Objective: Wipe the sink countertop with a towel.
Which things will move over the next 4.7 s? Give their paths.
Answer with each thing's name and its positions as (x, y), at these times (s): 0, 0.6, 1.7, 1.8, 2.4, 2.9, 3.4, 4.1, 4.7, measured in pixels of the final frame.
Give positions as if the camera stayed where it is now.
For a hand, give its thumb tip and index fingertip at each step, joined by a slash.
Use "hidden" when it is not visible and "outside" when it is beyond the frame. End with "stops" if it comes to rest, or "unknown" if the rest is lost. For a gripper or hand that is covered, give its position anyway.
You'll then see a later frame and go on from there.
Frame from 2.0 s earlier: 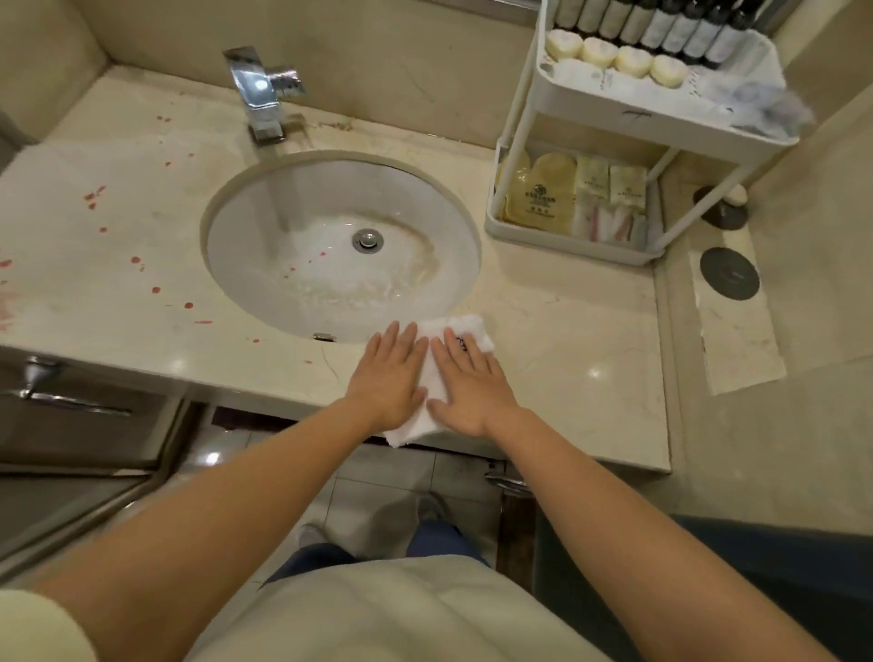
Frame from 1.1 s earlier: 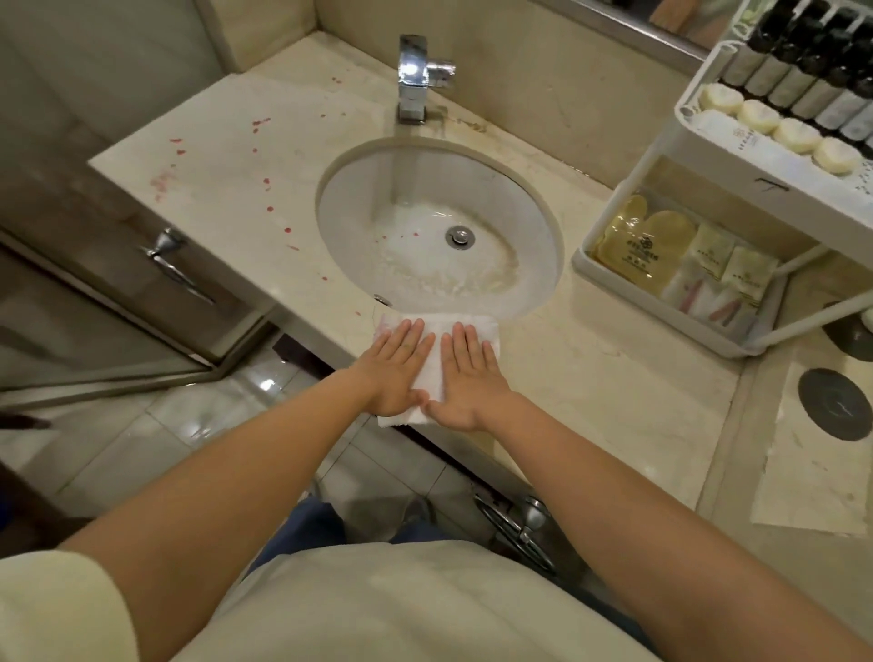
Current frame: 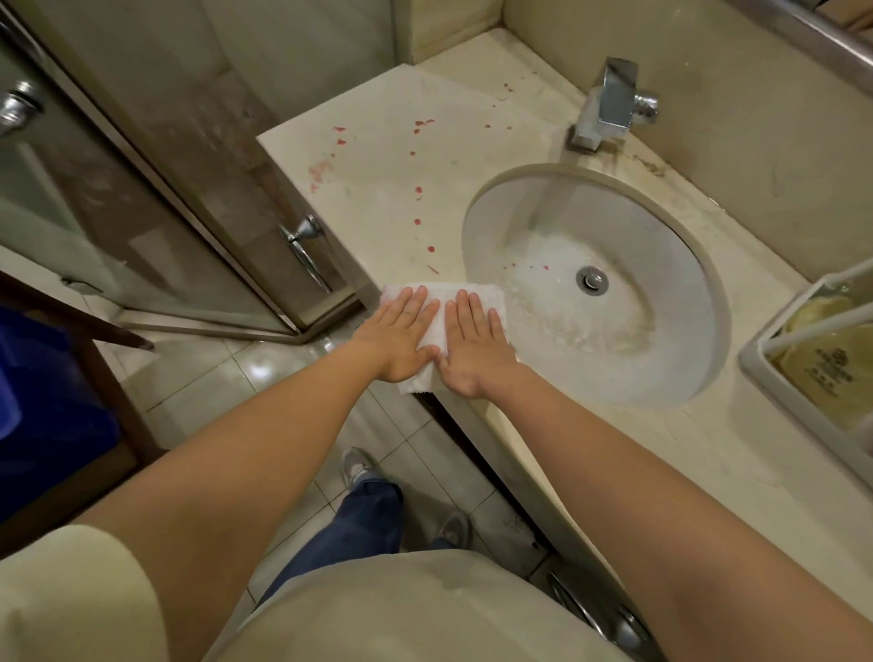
white folded towel: (439, 333) (409, 265) (417, 164) (423, 149) (431, 125) (419, 173) (449, 159) (515, 100) (525, 88)
left hand: (436, 345)/(431, 296) (402, 271)/(401, 230) (407, 164)/(416, 129) (413, 148)/(422, 116) (423, 125)/(437, 96) (412, 173)/(438, 148) (442, 156)/(469, 131) (507, 96)/(533, 73) (517, 84)/(543, 61)
right hand: (437, 347)/(454, 299) (404, 275)/(422, 232) (410, 171)/(433, 139) (414, 155)/(439, 125) (422, 131)/(451, 104) (407, 179)/(446, 160) (436, 158)/(476, 145) (501, 99)/(538, 85) (512, 88)/(548, 73)

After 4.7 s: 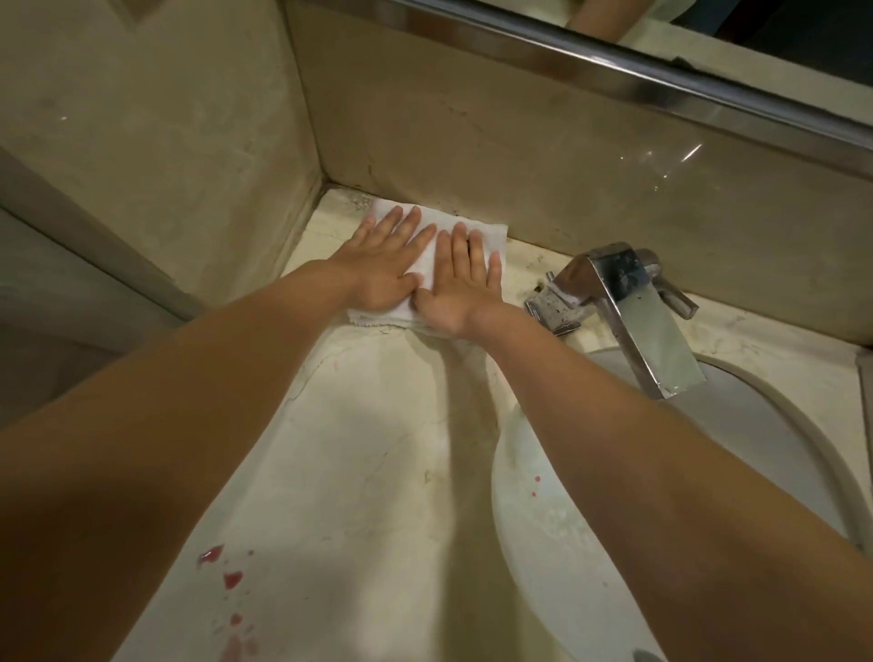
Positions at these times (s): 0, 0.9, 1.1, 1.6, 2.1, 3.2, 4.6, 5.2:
white folded towel: (430, 269) (366, 357) (341, 393) (274, 504) (239, 603) outside outside outside
left hand: (419, 272)/(430, 220) (351, 376)/(353, 317) (326, 416)/(326, 353) (254, 537)/(250, 459) (221, 649)/(213, 557) outside/(408, 661) outside outside
right hand: (418, 283)/(446, 232) (347, 382)/(381, 312) (324, 420)/(355, 344) (256, 539)/(287, 445) (248, 655)/(249, 541) outside outside outside

